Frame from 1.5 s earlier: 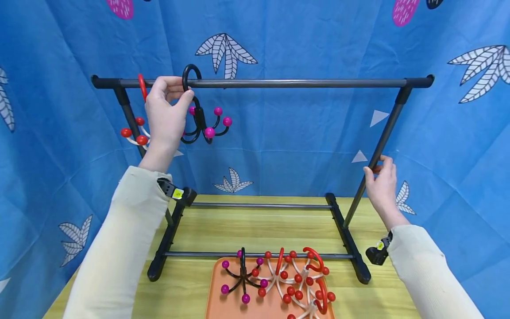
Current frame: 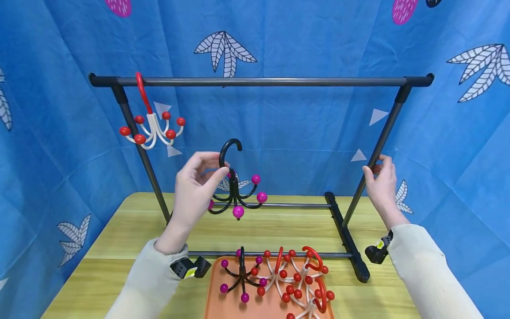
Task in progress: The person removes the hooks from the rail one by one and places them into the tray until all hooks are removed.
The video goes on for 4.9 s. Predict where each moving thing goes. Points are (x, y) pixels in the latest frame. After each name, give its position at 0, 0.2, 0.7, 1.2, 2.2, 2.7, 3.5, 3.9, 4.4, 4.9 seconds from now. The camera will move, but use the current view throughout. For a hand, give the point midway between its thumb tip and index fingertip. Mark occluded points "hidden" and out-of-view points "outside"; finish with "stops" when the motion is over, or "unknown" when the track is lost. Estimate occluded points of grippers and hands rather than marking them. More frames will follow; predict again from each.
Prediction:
black hook hanger with magenta balls: (233, 187) (238, 198) (251, 221) (264, 248) (276, 291) (276, 299) (270, 306) stops
left hand: (228, 162) (232, 175) (247, 201) (263, 231) (277, 280) (277, 290) (273, 301) (271, 298) (248, 261) (226, 224)

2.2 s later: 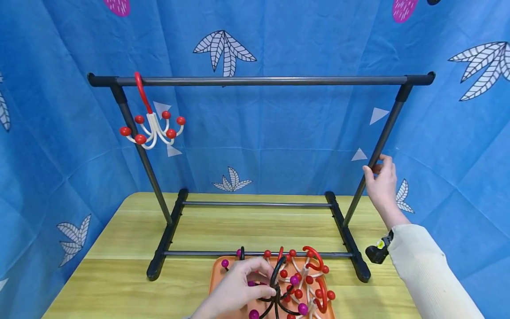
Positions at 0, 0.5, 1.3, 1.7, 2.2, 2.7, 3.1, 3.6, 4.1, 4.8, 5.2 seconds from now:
black hook hanger with magenta balls: (276, 292) (276, 299) (270, 306) stops
left hand: (277, 281) (277, 290) (273, 301) (271, 298) (247, 261) (225, 224) (210, 203) (186, 163) (147, 110) (148, 94) (149, 93)

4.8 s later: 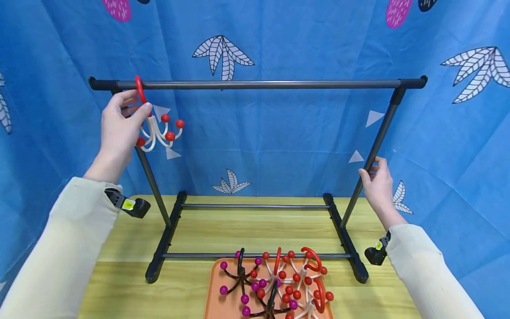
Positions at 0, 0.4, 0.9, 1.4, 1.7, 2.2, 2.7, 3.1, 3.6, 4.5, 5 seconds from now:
red and white hook hanger: (152, 122) (151, 123) (150, 117) (169, 126) (177, 140) (184, 165) (190, 186) (195, 199) (203, 224) (214, 277) (221, 293)
left hand: (148, 97) (149, 95) (144, 87) (162, 97) (170, 113) (178, 141) (189, 167) (196, 181) (203, 208) (217, 260) (225, 279)

